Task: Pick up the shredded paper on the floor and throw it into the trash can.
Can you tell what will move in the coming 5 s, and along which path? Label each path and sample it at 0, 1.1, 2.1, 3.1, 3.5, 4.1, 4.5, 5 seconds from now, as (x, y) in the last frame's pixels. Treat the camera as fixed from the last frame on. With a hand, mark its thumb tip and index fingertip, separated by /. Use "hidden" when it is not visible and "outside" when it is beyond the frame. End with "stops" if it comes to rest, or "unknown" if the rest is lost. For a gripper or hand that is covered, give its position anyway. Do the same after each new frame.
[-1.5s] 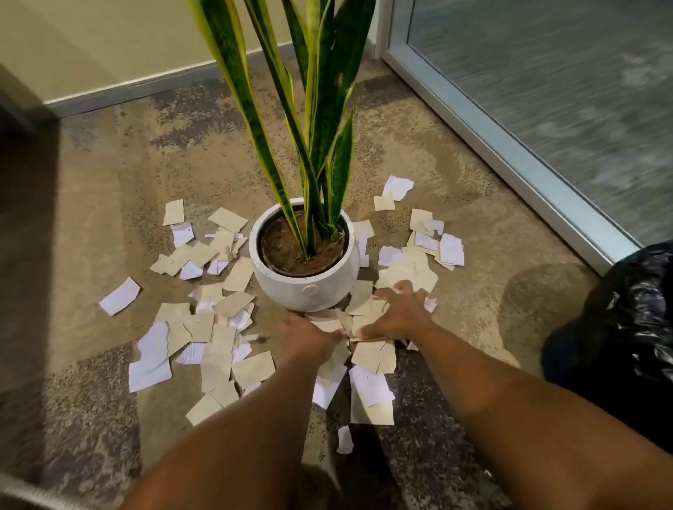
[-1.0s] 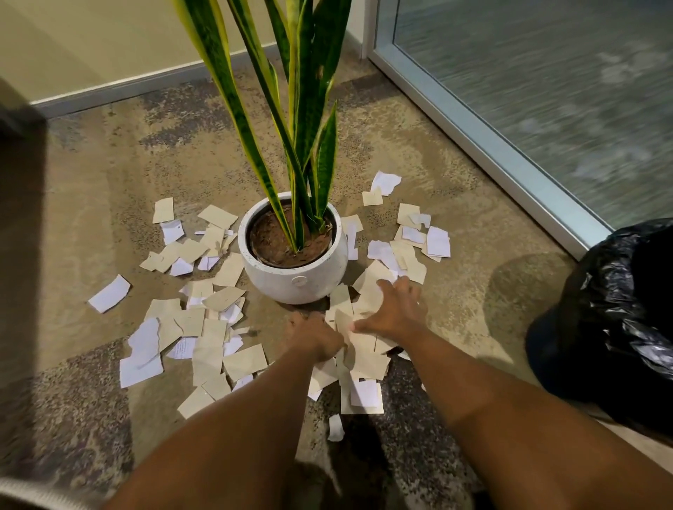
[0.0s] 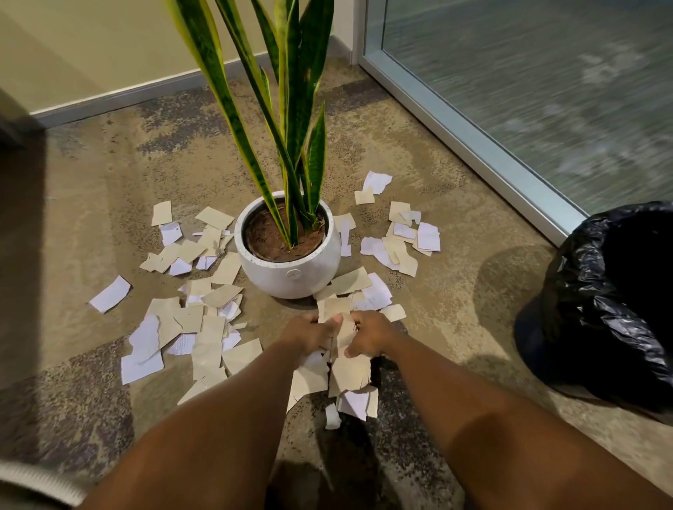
bunch of torn paper scraps: (343, 342) (393, 278) (641, 253) (607, 308) (607, 308) hidden hidden hidden
bunch of torn paper scraps: (403, 234) (403, 234) (403, 234) (403, 234) (414, 236) (385, 255) stops
left hand: (340, 315)/(333, 324) (393, 258)/(380, 260) outside (449, 219)/(458, 223) (407, 247)/(397, 239) (386, 278)/(363, 253) stops
right hand: (345, 357)/(346, 329) (434, 279)/(418, 264) outside (475, 211)/(474, 200) (425, 237)/(427, 224) (362, 221)/(375, 226) (356, 188)/(371, 179) (355, 191)/(361, 202)

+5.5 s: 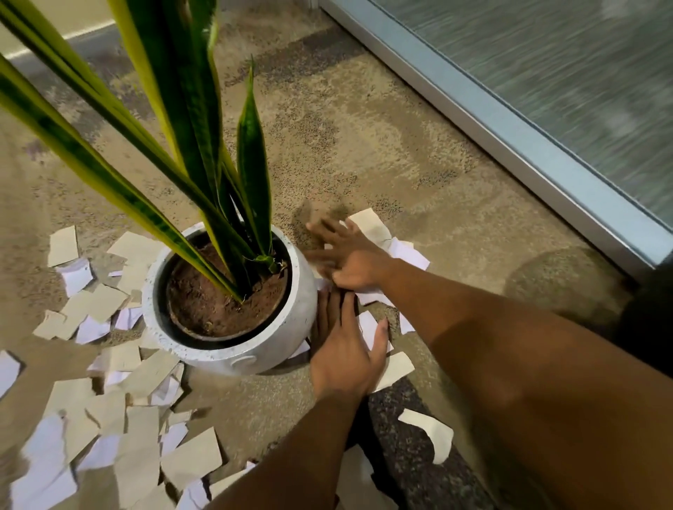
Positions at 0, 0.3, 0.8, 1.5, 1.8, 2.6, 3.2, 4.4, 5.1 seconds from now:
bunch of torn paper scraps: (379, 289) (387, 304) (387, 308) (378, 348) (377, 346) (366, 366) (362, 395) (351, 416) (431, 324)
left hand: (381, 321)/(348, 287) (383, 352)/(365, 327) (400, 336)/(357, 281) (383, 376)/(335, 322) (378, 378)/(327, 330) (366, 394)/(308, 360) (342, 426)/(292, 367) (338, 466)/(321, 438) (405, 356)/(371, 314)
right hand: (322, 266)/(300, 255) (338, 296)/(338, 294) (356, 276)/(362, 243) (368, 309)/(370, 296) (379, 320)/(403, 293) (346, 356)/(363, 311) (358, 353)/(384, 307) (359, 441)/(356, 407) (482, 324)/(472, 287)

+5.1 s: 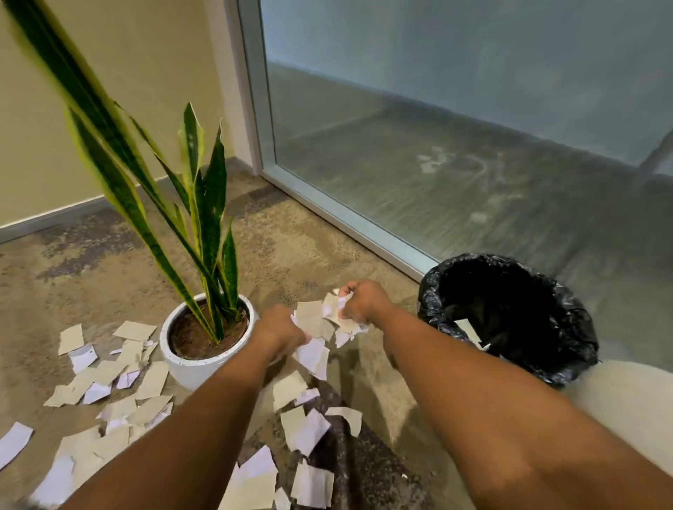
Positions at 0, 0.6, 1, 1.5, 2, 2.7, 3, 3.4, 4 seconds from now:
bunch of torn paper scraps: (324, 324) (415, 236) (477, 266) (475, 331) (475, 331) (475, 331) (475, 331) hidden hidden
bunch of torn paper scraps: (303, 426) (303, 426) (303, 426) (303, 426) (303, 426) (307, 415) (309, 428) (310, 429) (320, 435)
left hand: (309, 337)/(293, 324) (390, 245)/(383, 237) (467, 263)/(454, 239) (438, 266)/(429, 254) (339, 327)/(332, 314) (307, 398)/(293, 366) (308, 414)/(292, 389) (324, 443)/(291, 400) (311, 450)/(305, 424)
right hand: (343, 315)/(339, 302) (445, 235)/(454, 220) (502, 266)/(506, 255) (445, 268)/(443, 254) (345, 301)/(348, 295) (316, 392)/(314, 387) (315, 400)/(313, 390) (316, 402)/(316, 394) (343, 444)/(322, 402)

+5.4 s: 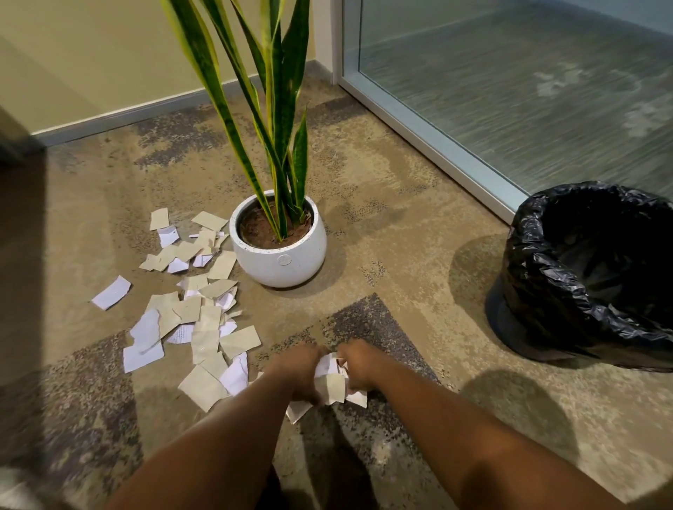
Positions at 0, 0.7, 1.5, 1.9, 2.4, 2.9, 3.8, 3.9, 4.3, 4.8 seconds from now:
bunch of torn paper scraps: (331, 383) (330, 345) (430, 239) (549, 185) (579, 274) (579, 274) (579, 274) (579, 274) hidden hidden
bunch of torn paper scraps: (219, 363) (219, 363) (219, 363) (219, 363) (219, 363) (219, 363) (219, 363) (219, 363) (233, 371) (234, 370)
left hand: (323, 406)/(323, 352) (338, 348)/(313, 339) (447, 242)/(427, 233) (581, 183)/(544, 178) (623, 239)/(606, 206) (518, 204)/(524, 196) (279, 348)/(271, 342) (264, 366)/(255, 348) (246, 372)/(196, 360) (240, 375)/(224, 379)
right hand: (351, 393)/(343, 359) (354, 341)/(358, 335) (449, 233)/(449, 225) (567, 173)/(581, 171) (630, 225)/(610, 230) (514, 201)/(528, 198) (304, 323)/(304, 320) (288, 333)/(292, 329) (254, 405)/(264, 349) (261, 396)/(261, 360)

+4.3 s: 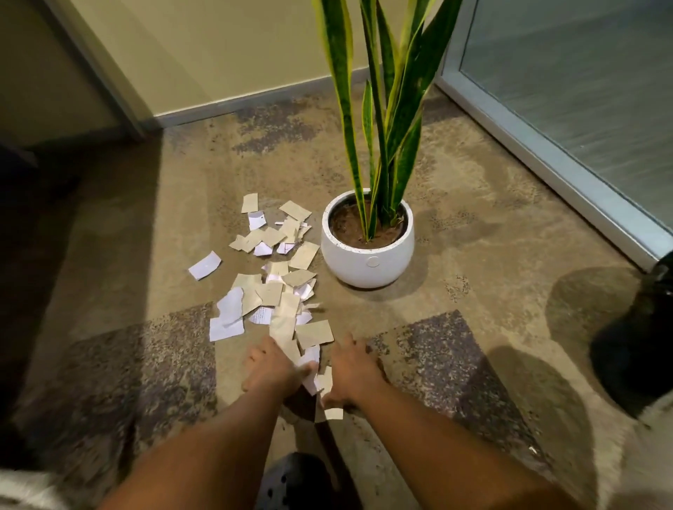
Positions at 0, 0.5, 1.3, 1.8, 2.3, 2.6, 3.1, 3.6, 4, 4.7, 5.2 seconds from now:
bunch of torn paper scraps: (309, 363) (305, 363) (304, 327) (351, 335) (439, 307) (525, 256) outside outside stops
left hand: (317, 366)/(271, 344) (311, 367)/(295, 367) (304, 333)/(295, 343) (346, 340)/(332, 326) (428, 319)/(404, 308) (511, 266)/(487, 258) outside outside (638, 231)/(639, 220) (357, 311)/(357, 304) (319, 306)/(318, 298)
right hand: (323, 400)/(336, 346) (329, 393)/(331, 356) (325, 340)/(317, 332) (374, 330)/(367, 316) (482, 296)/(484, 275) (580, 252)/(583, 220) outside outside (672, 212)/outside (391, 343)/(389, 335) (364, 349)/(360, 346)

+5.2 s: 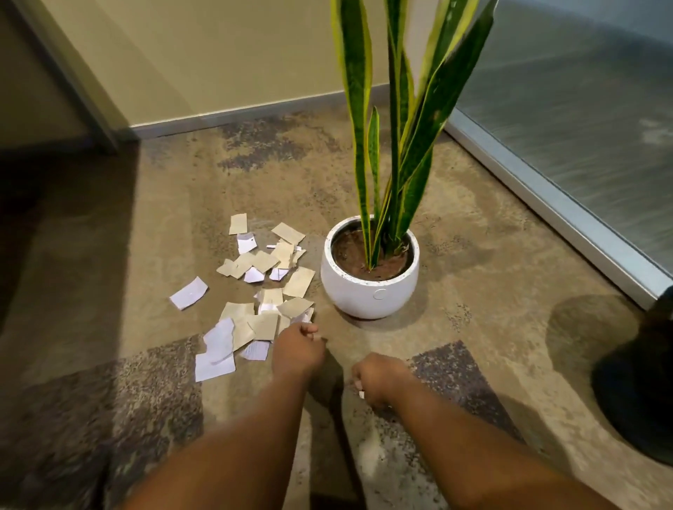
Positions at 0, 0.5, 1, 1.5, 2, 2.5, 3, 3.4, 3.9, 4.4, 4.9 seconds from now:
bunch of torn paper scraps: (242, 331) (252, 330) (260, 329) (271, 342) (331, 366) (441, 345) (618, 275) outside outside stops
left hand: (320, 339)/(319, 330) (259, 329)/(206, 341) (275, 341)/(239, 301) (256, 353)/(252, 350) (318, 377)/(310, 382) (434, 356)/(412, 361) (586, 277)/(574, 289) outside outside outside (479, 325)/(492, 332)
right hand: (370, 387)/(364, 383) (269, 338)/(285, 303) (271, 353)/(275, 301) (291, 341)/(291, 332) (356, 360)/(359, 350) (474, 338)/(480, 331) (662, 275)/(669, 271) outside outside outside (512, 319)/(523, 323)

